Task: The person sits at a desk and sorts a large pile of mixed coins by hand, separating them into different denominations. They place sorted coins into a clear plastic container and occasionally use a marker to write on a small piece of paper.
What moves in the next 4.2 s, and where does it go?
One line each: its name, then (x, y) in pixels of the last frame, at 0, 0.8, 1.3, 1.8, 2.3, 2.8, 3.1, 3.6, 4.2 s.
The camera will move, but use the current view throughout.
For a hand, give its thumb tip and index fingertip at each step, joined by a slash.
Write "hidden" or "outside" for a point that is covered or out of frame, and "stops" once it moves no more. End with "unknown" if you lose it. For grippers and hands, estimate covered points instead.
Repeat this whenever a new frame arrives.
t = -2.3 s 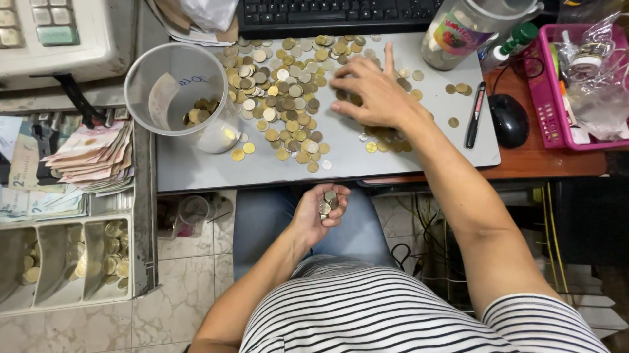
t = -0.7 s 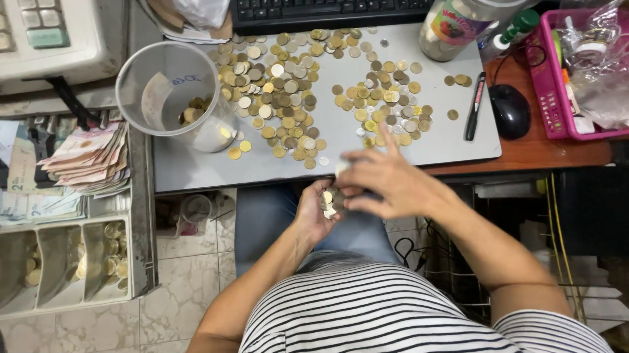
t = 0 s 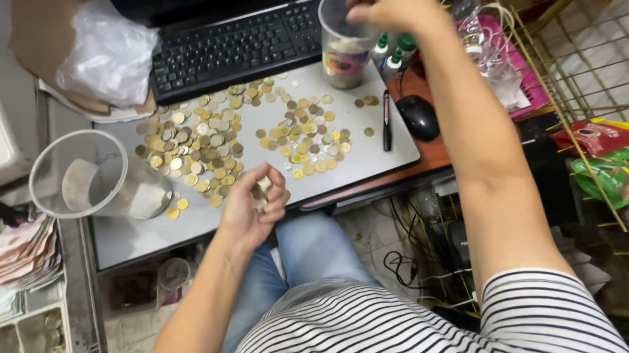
black marker pen: (386, 121) (386, 121) (386, 121) (386, 121) (386, 121) (386, 121) (386, 121) (383, 123) (345, 163)
small white paper slip: hidden hidden hidden hidden hidden (377, 19) (373, 44) (329, 197) (325, 215)
handful of silver coins: (260, 193) (311, 9) outside outside outside hidden hidden hidden hidden
left hand: (269, 167)/(274, 183) outside outside outside outside outside/(370, 3) (387, 35)/(368, 32) (329, 183)/(329, 184) (328, 209)/(328, 206)
right hand: (353, 17)/(349, 10) (346, 55)/(340, 54) (341, 44)/(336, 47) (336, 38)/(331, 37) (350, 39)/(348, 39) (383, 17)/(388, 14) (374, 34)/(382, 35) (375, 140)/(386, 122) (316, 181)/(324, 171)

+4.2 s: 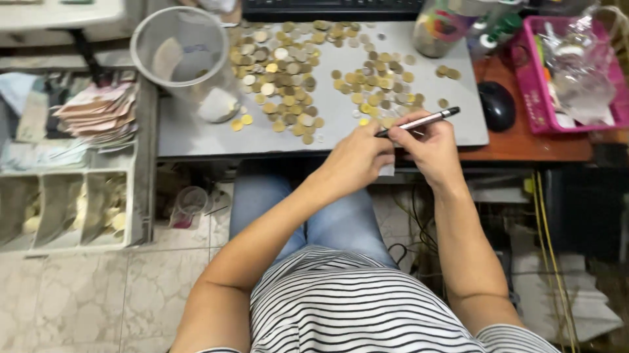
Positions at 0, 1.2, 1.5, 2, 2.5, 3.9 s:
black marker pen: (418, 123) (396, 112) (385, 118) (383, 121) (376, 98) (484, 97)
small white paper slip: (386, 167) (347, 125) (345, 123) (344, 123) (346, 124) hidden
left hand: (392, 161)/(392, 158) (346, 126)/(333, 126) (349, 135)/(336, 124) (347, 133)/(335, 122) (348, 135)/(336, 125) (367, 104)/(367, 106)
right hand: (388, 130)/(397, 124) (369, 102)/(374, 101) (357, 116)/(364, 117) (360, 118)/(364, 119) (354, 96)/(355, 100) (467, 89)/(464, 96)

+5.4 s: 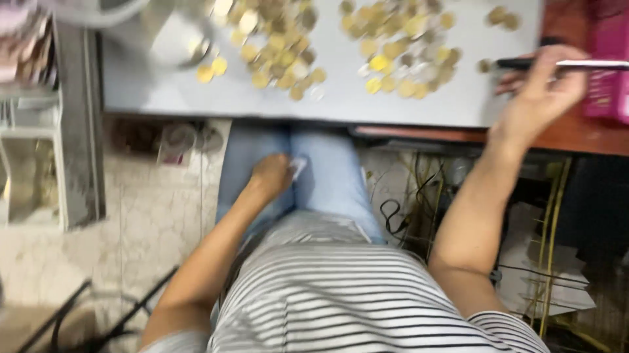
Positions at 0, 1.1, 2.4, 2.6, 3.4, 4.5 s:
black marker pen: (560, 65) (532, 53) (519, 61) stops
right hand: (551, 49)/(550, 57) (522, 59)/(539, 50) (312, 117)/(310, 96) (328, 128)/(330, 104) (383, 124)/(399, 102) (306, 183)/(315, 136)

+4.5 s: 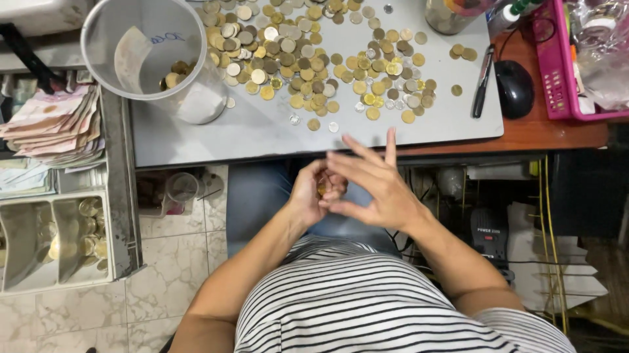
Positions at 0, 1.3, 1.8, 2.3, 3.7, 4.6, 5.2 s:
handful of gold coins: (322, 188) (333, 190) (338, 190) (337, 187) (351, 184) (342, 187) (335, 181)
left hand: (330, 161)/(344, 173) (342, 163)/(361, 174) (346, 161)/(371, 174) (346, 160)/(367, 173) (358, 160)/(376, 170) (351, 162)/(367, 174) (342, 157)/(360, 165)
right hand: (324, 206)/(327, 163) (375, 169)/(401, 122) (373, 190)/(387, 142) (374, 165)/(398, 115) (394, 180)/(394, 140) (365, 149)/(367, 120) (366, 157)/(367, 135)

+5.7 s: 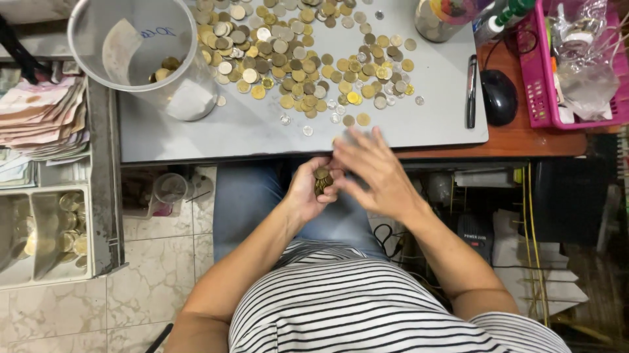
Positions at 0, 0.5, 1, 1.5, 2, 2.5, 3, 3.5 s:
handful of gold coins: (322, 179) (323, 181) (319, 180) (322, 182) (321, 178) (321, 182) (319, 181) (305, 183)
left hand: (328, 160)/(344, 164) (329, 160)/(346, 166) (325, 159)/(344, 163) (330, 160)/(346, 163) (326, 159)/(344, 161) (328, 160)/(346, 165) (324, 159)/(343, 161) (310, 161)/(326, 163)
right hand: (332, 179)/(333, 149) (332, 180)/(336, 139) (335, 180)/(336, 143) (341, 152)/(355, 106) (341, 173)/(338, 152) (370, 136)/(387, 111) (330, 155)/(337, 109) (315, 164)/(318, 128)

